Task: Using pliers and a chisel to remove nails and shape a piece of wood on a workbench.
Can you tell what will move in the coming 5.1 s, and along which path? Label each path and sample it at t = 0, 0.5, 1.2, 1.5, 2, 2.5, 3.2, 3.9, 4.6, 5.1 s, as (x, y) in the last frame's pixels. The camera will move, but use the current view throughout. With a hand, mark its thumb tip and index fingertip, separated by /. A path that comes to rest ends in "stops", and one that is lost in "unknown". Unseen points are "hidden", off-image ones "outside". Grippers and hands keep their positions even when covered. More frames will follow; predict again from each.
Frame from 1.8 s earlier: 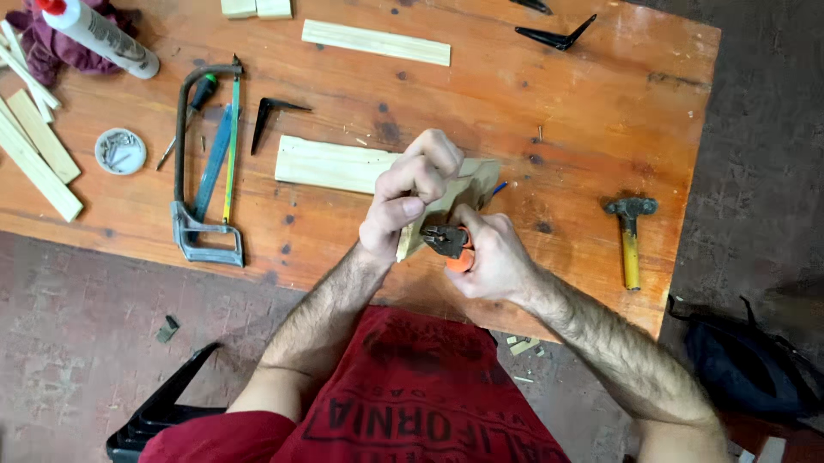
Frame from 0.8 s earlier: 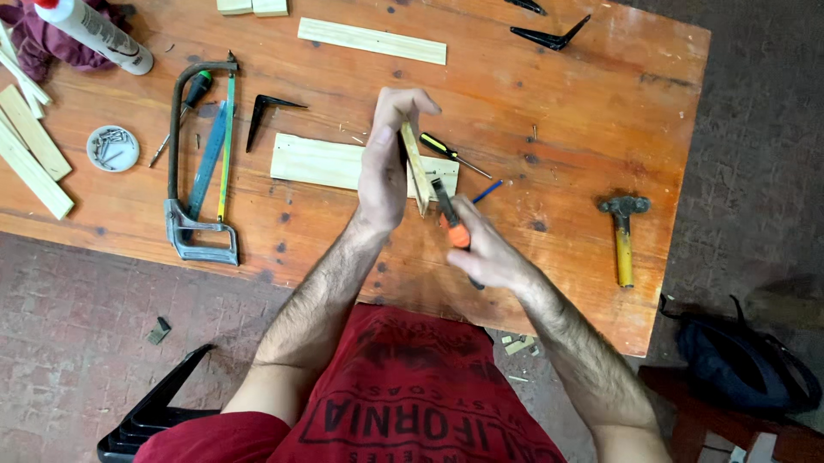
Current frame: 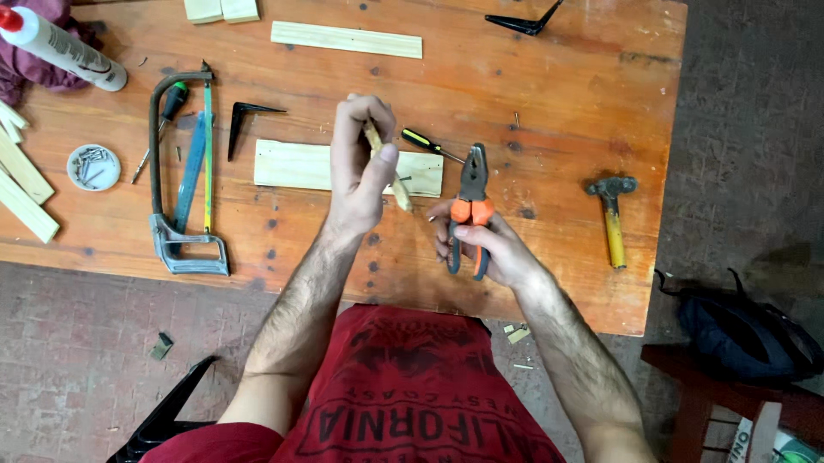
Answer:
pale wooden plank with a dark knot: (386, 167) (372, 201) (395, 194) (396, 193) (414, 203) (416, 228) (419, 230) (418, 246) (414, 242) (405, 233)
orange-handled pliers: (472, 211) (458, 209) (429, 228) (422, 219) (444, 206) (458, 199) (456, 183) (468, 198) (483, 197) (468, 179)
left hand: (390, 143)/(386, 125) (347, 140)/(345, 129) (381, 151)/(399, 153) (377, 156)/(400, 155) (401, 249)/(412, 134) (399, 224)/(403, 184) (354, 188)/(442, 155) (401, 199)/(465, 169) (382, 182)/(475, 151) (360, 157)/(457, 127)
right hand: (457, 234)/(435, 213) (439, 224)/(425, 206) (430, 251)/(427, 181) (422, 236)/(422, 201) (455, 203)/(450, 185) (455, 189)/(471, 174) (470, 192)/(465, 159) (479, 212)/(466, 188) (500, 208)/(503, 196) (478, 194)/(467, 158)

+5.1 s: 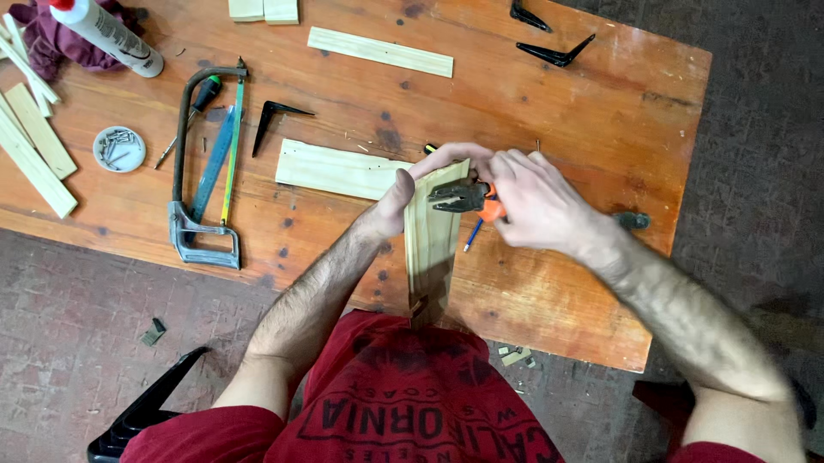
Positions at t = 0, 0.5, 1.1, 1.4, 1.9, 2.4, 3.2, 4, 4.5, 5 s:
pale wooden plank with a dark knot: (431, 248) (423, 236) (420, 241) (420, 240) (422, 242) (406, 237) (407, 252) (419, 282) (387, 248) (351, 222)
orange-handled pliers: (491, 201) (483, 203) (481, 229) (486, 216) (510, 212) (523, 205) (501, 214) (523, 204) (486, 192) (446, 195)
left hand: (398, 171)/(491, 150) (424, 181)/(481, 128) (427, 189)/(491, 155) (418, 198)/(459, 128) (446, 227)/(459, 126) (447, 221)/(474, 122) (450, 207)/(444, 120) (466, 238)/(489, 157) (433, 203)/(466, 129) (398, 176)/(424, 109)
right hand: (499, 216)/(492, 181) (492, 218)/(490, 191) (490, 242)/(486, 230) (493, 235)/(494, 209) (526, 233)/(527, 191) (544, 227)/(546, 191) (503, 230)/(520, 213) (523, 217)/(539, 190) (489, 204)/(501, 184) (446, 214)/(463, 199)

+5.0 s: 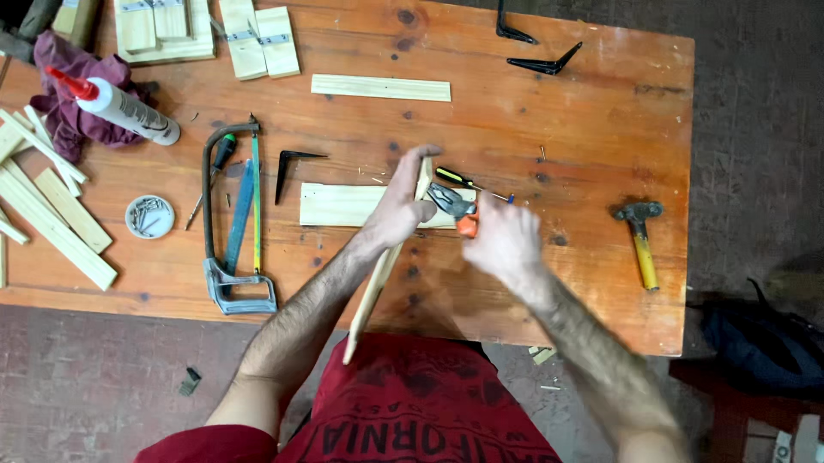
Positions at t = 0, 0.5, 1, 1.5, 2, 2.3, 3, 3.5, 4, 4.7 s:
pale wooden plank with a dark knot: (388, 260) (383, 240) (377, 235) (366, 246) (381, 258) (404, 255) (440, 251) (457, 251) (468, 260) (457, 258)
orange-handled pliers: (470, 219) (478, 217) (477, 220) (470, 226) (490, 231) (495, 227) (493, 224) (468, 219) (481, 237) (489, 274)
left hand: (425, 211)/(440, 145) (418, 223)/(445, 165) (411, 224)/(443, 166) (406, 224)/(431, 162) (429, 227)/(453, 173) (444, 224)/(466, 174) (461, 189)/(474, 174) (419, 182)/(474, 161) (449, 227)/(483, 192) (427, 250)/(505, 235)
right hand: (472, 237)/(486, 220) (479, 229)/(492, 212) (480, 233)/(490, 217) (469, 241)/(482, 225) (491, 247)/(498, 223) (496, 241)/(506, 221) (485, 236)/(494, 205) (466, 226)/(477, 206) (475, 245)/(483, 230) (477, 294)/(482, 282)

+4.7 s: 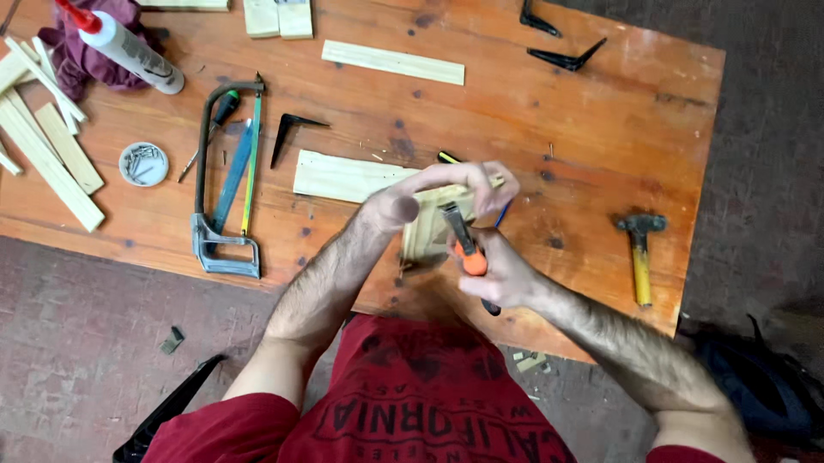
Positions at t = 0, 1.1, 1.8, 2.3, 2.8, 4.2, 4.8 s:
pale wooden plank with a dark knot: (431, 228) (439, 218) (441, 201) (437, 223) (431, 189) (427, 199) (425, 227)
orange-handled pliers: (472, 260) (467, 222) (469, 215) (488, 204) (495, 197) (473, 225) (460, 256)
left hand: (398, 212)/(487, 212) (409, 195)/(487, 145) (450, 227)/(476, 119) (502, 218)/(467, 127) (505, 204)/(430, 116) (440, 284)/(451, 155) (441, 276)/(459, 184)
right hand: (458, 279)/(465, 267) (462, 222)/(469, 202) (455, 213)/(466, 195) (458, 224)/(461, 204) (457, 212)/(478, 195) (460, 233)/(472, 196) (436, 254)/(451, 238)

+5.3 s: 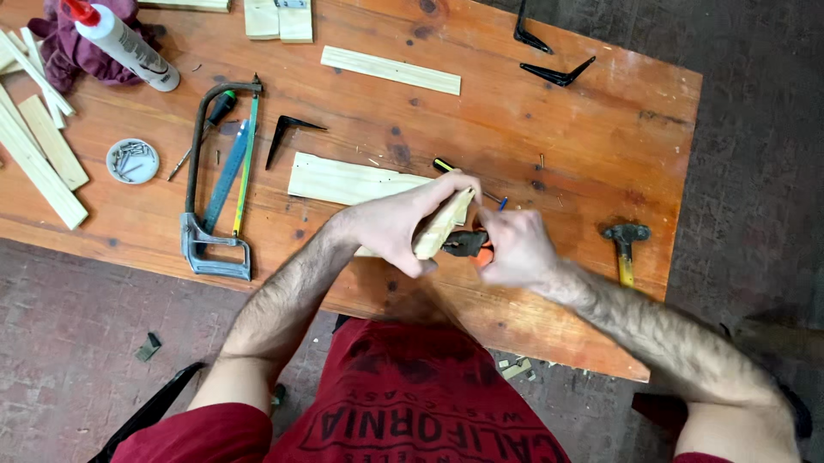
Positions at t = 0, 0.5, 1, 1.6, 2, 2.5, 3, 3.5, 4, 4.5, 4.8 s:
pale wooden plank with a dark knot: (422, 231) (426, 204) (438, 196) (432, 214) (419, 232) (424, 229) (418, 231) (419, 236) (424, 234) (422, 221) (394, 233)
orange-handled pliers: (484, 250) (493, 220) (531, 194) (520, 156) (487, 167) (445, 193) (485, 170) (494, 163) (505, 144) (506, 150) (502, 181)
left hand: (431, 277)/(482, 195) (453, 250)/(466, 151) (476, 231)/(477, 133) (454, 129)/(466, 106) (437, 121)/(438, 119) (414, 124)/(405, 118) (428, 136)/(423, 120) (431, 146)/(438, 130) (441, 142)/(449, 129) (443, 137)/(447, 114) (463, 149)/(452, 126)
right hand: (481, 249)/(481, 235) (499, 231)/(500, 207) (540, 200)/(555, 179) (521, 174)/(548, 146) (485, 181)/(508, 164) (441, 204)/(459, 200) (489, 184)/(500, 161) (496, 171)/(510, 149) (508, 151)/(520, 124) (510, 161)/(521, 136) (498, 201)/(503, 173)

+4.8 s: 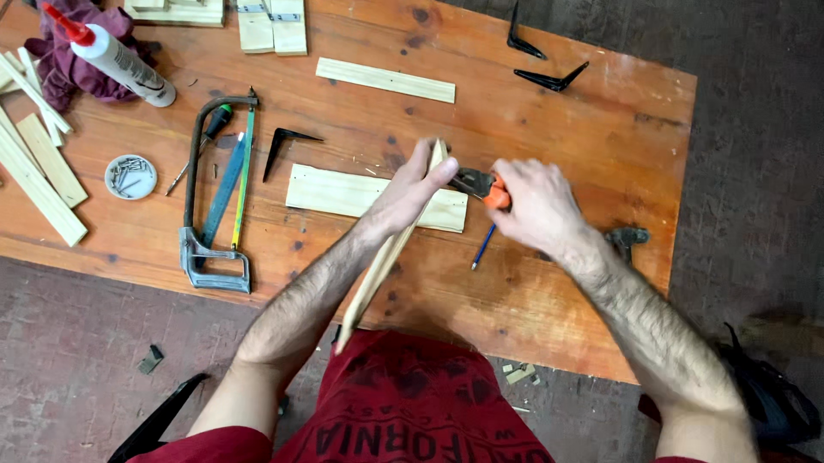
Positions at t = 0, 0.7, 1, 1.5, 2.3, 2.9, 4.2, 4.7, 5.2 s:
pale wooden plank with a dark knot: (391, 247) (385, 269) (384, 273) (384, 259) (374, 251) (377, 240) (378, 238) (374, 231) (387, 232)
orange-handled pliers: (498, 192) (438, 232) (431, 239) (412, 237) (418, 226) (413, 196) (443, 210) (417, 221) (419, 220)
left hand: (458, 163)/(446, 138) (428, 150)/(432, 168) (435, 161)/(424, 165) (426, 159)/(411, 154) (408, 166)/(389, 162) (412, 132)/(365, 142) (414, 171)/(359, 140) (348, 165)/(387, 138) (411, 205)/(398, 137)
right hand: (495, 211)/(499, 183) (432, 262)/(430, 237) (420, 265)/(419, 249) (393, 260)/(397, 240) (412, 247)/(418, 234) (411, 217)/(417, 202) (438, 232)/(441, 208) (422, 249)/(415, 205) (415, 241)/(413, 204)

